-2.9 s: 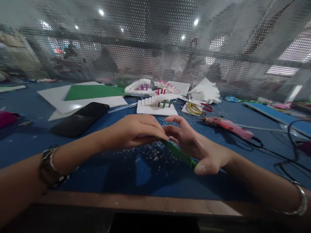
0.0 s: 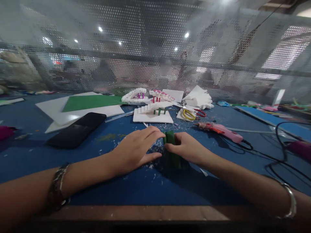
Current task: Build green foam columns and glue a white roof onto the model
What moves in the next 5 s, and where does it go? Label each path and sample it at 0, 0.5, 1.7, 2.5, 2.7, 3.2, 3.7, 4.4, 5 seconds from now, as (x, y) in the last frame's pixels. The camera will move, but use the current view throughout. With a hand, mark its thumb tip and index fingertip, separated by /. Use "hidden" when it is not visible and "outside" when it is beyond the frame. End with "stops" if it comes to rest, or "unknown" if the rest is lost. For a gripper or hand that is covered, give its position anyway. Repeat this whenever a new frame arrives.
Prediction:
pink hot glue gun: (220, 130) (220, 130) (213, 118) (191, 135) (192, 136) (191, 131) (192, 125) (196, 118) (201, 116)
left hand: (161, 154)/(164, 142) (161, 181)/(168, 148) (156, 184)/(169, 157) (155, 183)/(170, 157) (156, 182)/(170, 156) (156, 181)/(169, 157) (157, 181)/(170, 156) (156, 183)/(172, 157) (156, 188)/(175, 158)
right hand: (165, 148)/(168, 150) (171, 151)/(175, 151) (217, 120)/(220, 125) (199, 144)/(193, 135) (200, 143)/(193, 134) (199, 136)/(194, 130) (199, 131)/(196, 127) (198, 128)/(203, 127) (202, 126)/(211, 128)

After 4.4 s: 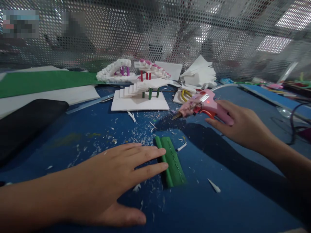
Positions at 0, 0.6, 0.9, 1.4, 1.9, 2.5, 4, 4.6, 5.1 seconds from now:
small green foam piece: (170, 162) (173, 161) (173, 161) (173, 161) (173, 161) (175, 160) (180, 160) stops
pink hot glue gun: (204, 104) (213, 101) (199, 113) (197, 113) (203, 109) (212, 102) (218, 101) (218, 101) (216, 103)
left hand: (144, 222)/(169, 169) outside/(174, 170) outside/(174, 171) (144, 232)/(174, 170) (148, 231)/(174, 171) outside/(177, 166) outside/(189, 167) outside/(187, 167) outside/(184, 166)
right hand: (206, 119)/(213, 117) (213, 117)/(226, 118) (204, 128)/(203, 115) (202, 126)/(200, 115) (206, 124)/(207, 110) (211, 119)/(223, 118) (216, 119)/(229, 116) (215, 120)/(231, 117) (215, 120)/(227, 116)

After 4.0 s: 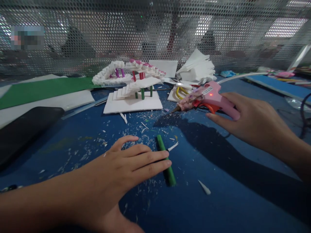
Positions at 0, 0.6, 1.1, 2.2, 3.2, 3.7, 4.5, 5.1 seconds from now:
small green foam piece: (166, 161) (167, 160) (167, 160) (168, 161) (169, 141) (154, 142) (139, 141) (143, 147)
pink hot glue gun: (208, 96) (207, 97) (207, 98) (209, 107) stops
left hand: outside/(175, 167) outside/(173, 168) outside/(171, 166) (166, 179)/(171, 184) (171, 146)/(170, 144) (141, 130)/(143, 130) (124, 134)/(130, 134) (130, 148)/(135, 147)
right hand: (208, 115)/(222, 112) (207, 116)/(224, 113) (207, 116)/(221, 112) (207, 119)/(211, 116) (208, 120)/(211, 115) (207, 119)/(212, 118) (156, 162)/(152, 130) (151, 158)/(149, 158)

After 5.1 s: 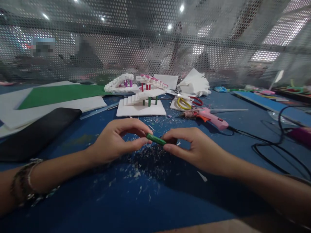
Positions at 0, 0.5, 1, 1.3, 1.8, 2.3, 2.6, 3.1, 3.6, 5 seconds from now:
small green foam piece: (156, 139) (165, 143) (162, 145) (162, 144) (161, 141) (163, 137) (164, 143) (167, 143) stops
left hand: (148, 139)/(152, 138) (157, 153)/(159, 142) (155, 147)/(158, 144) (152, 146)/(155, 143) (151, 144)/(151, 142) (150, 142)/(150, 140) (160, 161)/(162, 146) (166, 154)/(158, 160) (163, 151)/(166, 164) (161, 167)/(170, 170)
right hand: (163, 147)/(160, 149) (161, 147)/(158, 146) (162, 147)/(156, 146) (163, 147)/(157, 145) (168, 143)/(160, 145) (174, 136)/(169, 136) (170, 142)/(169, 142) (163, 147)/(157, 149) (161, 150)/(156, 141) (168, 134)/(164, 138)

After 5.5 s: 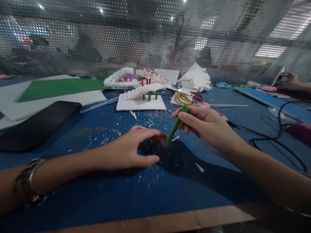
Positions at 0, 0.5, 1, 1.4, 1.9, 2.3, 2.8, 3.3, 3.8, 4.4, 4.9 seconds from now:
small green foam piece: (175, 127) (169, 133) (160, 131) (162, 137) (162, 141) (163, 135) (156, 141) (160, 141) (176, 89) (162, 93) (161, 94)
left hand: (156, 155)/(166, 142) (151, 121)/(137, 140) (156, 138)/(160, 129) (158, 141)/(163, 135) (161, 145)/(164, 139) (152, 137)/(158, 136) (147, 121)/(149, 130) (174, 122)/(168, 132) (149, 98)/(151, 76) (152, 92)/(151, 86) (152, 91)/(151, 87)
right hand: (176, 115)/(171, 119) (174, 122)/(170, 124) (168, 129)/(167, 127) (163, 141)/(160, 138) (163, 145)/(162, 144) (166, 138)/(161, 142) (163, 153)/(160, 161) (156, 148)/(161, 151) (174, 89)/(170, 93) (157, 96)/(160, 93) (157, 96)/(159, 94)

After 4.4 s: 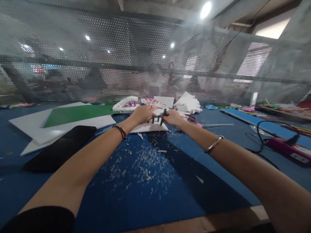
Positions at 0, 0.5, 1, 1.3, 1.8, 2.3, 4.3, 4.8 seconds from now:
small green foam piece: (163, 117) (162, 118) (161, 118) (160, 119) (159, 124) (160, 122) (160, 97) (159, 106)
white foam stair model with green columns: (148, 123) (148, 123) (146, 124) (145, 124) (143, 127) stops
scissors with yellow and red handles: (190, 118) (190, 118) (190, 118) (190, 118) (190, 118) (190, 118) (191, 94) (193, 131)
left hand: (155, 116)/(154, 111) (156, 116)/(154, 112) (151, 118)/(152, 113) (152, 120)/(152, 115) (151, 121)/(150, 117) (150, 120)/(150, 117) (160, 98)/(162, 104) (158, 112)/(160, 120)
right hand: (159, 119)/(161, 117) (159, 120)/(160, 117) (157, 120)/(158, 117) (155, 122)/(157, 119) (153, 128)/(154, 126) (157, 125)/(157, 128) (187, 96)/(191, 95) (179, 131)/(186, 136)

